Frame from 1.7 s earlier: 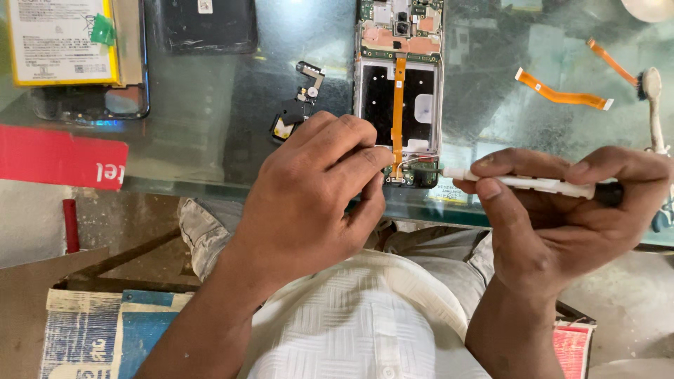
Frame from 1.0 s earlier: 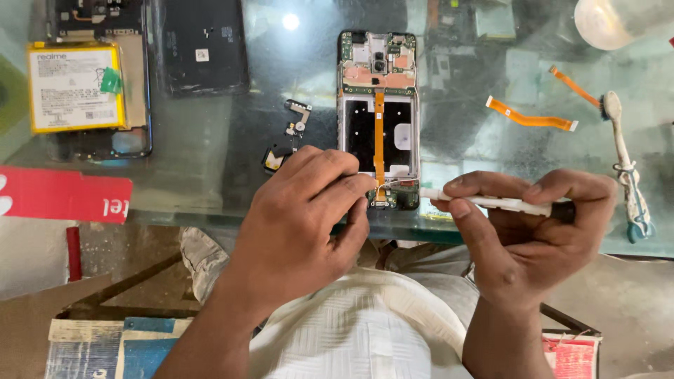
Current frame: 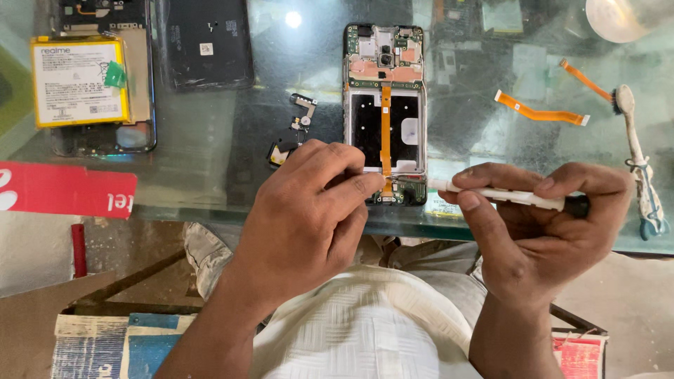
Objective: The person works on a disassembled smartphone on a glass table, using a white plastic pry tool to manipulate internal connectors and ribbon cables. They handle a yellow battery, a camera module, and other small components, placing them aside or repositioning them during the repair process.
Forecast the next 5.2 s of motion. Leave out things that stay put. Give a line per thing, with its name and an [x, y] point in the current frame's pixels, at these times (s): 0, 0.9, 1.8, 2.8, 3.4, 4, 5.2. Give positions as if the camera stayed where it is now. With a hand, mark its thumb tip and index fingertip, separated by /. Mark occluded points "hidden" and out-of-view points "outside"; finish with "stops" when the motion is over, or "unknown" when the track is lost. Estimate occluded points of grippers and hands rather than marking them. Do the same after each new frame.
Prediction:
right hand: [477, 182]/[549, 189] [480, 181]/[550, 188] [492, 191]/[564, 197] [476, 185]/[542, 192] [473, 185]/[542, 192] stops

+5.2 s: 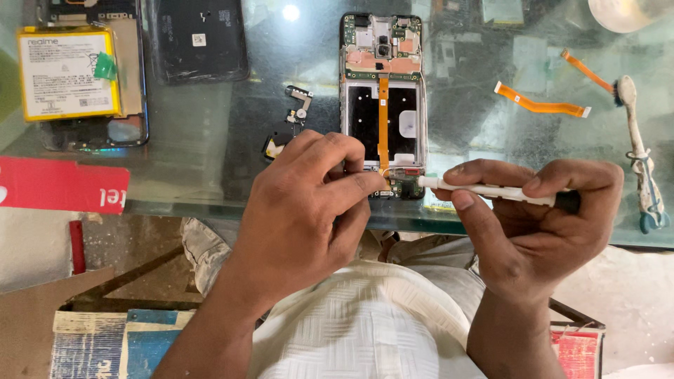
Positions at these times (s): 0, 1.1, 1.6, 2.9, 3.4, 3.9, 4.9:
white precision screwdriver: [491, 191] [494, 193] [494, 193] [506, 195] [499, 192] [492, 190] [510, 194]
left hand: [364, 197]/[380, 183] [364, 194]/[377, 175] [364, 192]/[377, 173] stops
right hand: [474, 182]/[543, 183] [474, 182]/[544, 187] [477, 180]/[544, 187] [488, 181]/[559, 192] [480, 180]/[553, 188] [477, 178]/[543, 188] [490, 180]/[563, 193]

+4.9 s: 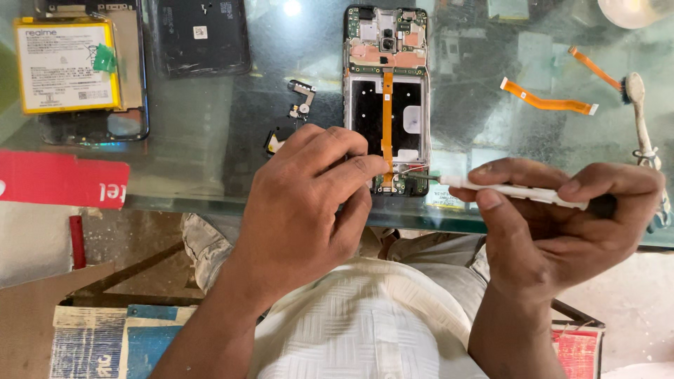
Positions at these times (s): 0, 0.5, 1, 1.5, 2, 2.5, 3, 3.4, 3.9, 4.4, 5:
white precision screwdriver: [516, 192] [517, 189] [513, 185] [511, 182] [512, 182] [512, 182] [512, 181] [522, 187] [499, 196] stops
right hand: [496, 176]/[570, 191] [507, 171]/[572, 191] [502, 172]/[568, 187] [498, 170]/[567, 189] [502, 171]/[567, 186] [500, 167]/[568, 187] [502, 167]/[562, 187] [505, 171]/[575, 188] [478, 181]/[553, 190] stops

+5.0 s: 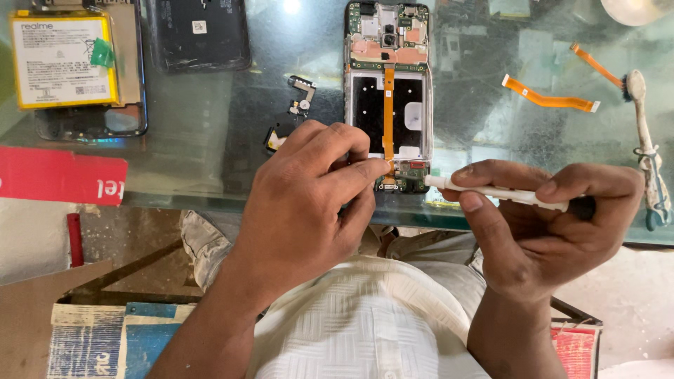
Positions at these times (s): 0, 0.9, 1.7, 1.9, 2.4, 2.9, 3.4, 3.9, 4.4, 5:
white precision screwdriver: [499, 193] [500, 193] [498, 197] [499, 196] [525, 188] [541, 169] [557, 162] [564, 163] [565, 173] [529, 160]
right hand: [480, 180]/[554, 186] [479, 180]/[557, 183] [475, 184]/[549, 191] [479, 183]/[550, 194] [509, 173]/[577, 185] [554, 171]/[615, 174] [565, 169]/[629, 176] [582, 175]/[613, 178] [586, 172]/[632, 168] [542, 174]/[562, 188]

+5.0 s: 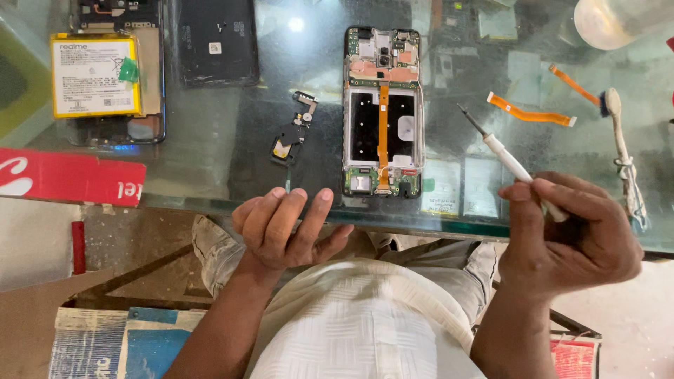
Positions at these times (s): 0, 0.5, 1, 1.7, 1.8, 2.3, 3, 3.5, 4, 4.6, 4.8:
white precision screwdriver: [515, 167] [485, 170] [474, 143] stops
yellow-edged phone battery: [96, 76] [96, 76] [96, 76] [96, 76] [96, 76] [96, 76] [96, 76] [97, 57] [315, 181] [415, 219] [416, 217]
left hand: [352, 229]/[328, 195] [349, 232]/[325, 197] [350, 230]/[325, 195] [349, 233]/[326, 195] [350, 232]/[327, 196] [346, 229]/[326, 193] [143, 146]/[100, 123] [106, 77]/[22, 27] [286, 178]/[265, 158] [386, 219]/[365, 192] [399, 238]/[369, 196]
right hand: [527, 180]/[545, 193] [496, 179]/[513, 188] [476, 172]/[484, 158] [477, 169]/[489, 157] [478, 168]/[492, 153] [476, 164]/[492, 153] [481, 163]/[497, 161] [481, 170]/[497, 162] [498, 186]/[519, 173] [454, 224]/[474, 201] [459, 218]/[486, 197]

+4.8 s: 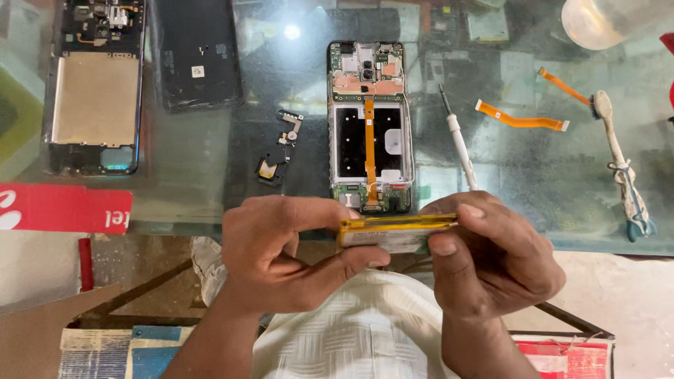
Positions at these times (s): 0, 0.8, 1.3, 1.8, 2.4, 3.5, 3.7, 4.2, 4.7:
yellow-edged phone battery: [398, 231] [379, 212] [389, 213] [368, 253] [374, 268] [408, 254] [412, 245] [406, 224] [399, 194]
green pull tab: hidden [422, 218] [429, 231] [435, 242] [469, 237] hidden hidden hidden hidden
left hand: [380, 253]/[346, 213] [373, 232]/[331, 174] [371, 236]/[342, 186] [339, 261]/[338, 272] [347, 268]/[368, 278] [362, 270]/[362, 245] [362, 267]/[358, 236] [363, 248]/[348, 217] [369, 244]/[339, 142]
right hand: [441, 230]/[468, 208] [409, 233]/[463, 196] [437, 221]/[483, 212] [432, 244]/[449, 249] [452, 233]/[455, 226] [410, 234]/[416, 214] [409, 221]/[416, 211] [405, 236]/[437, 205] [430, 209]/[468, 160]

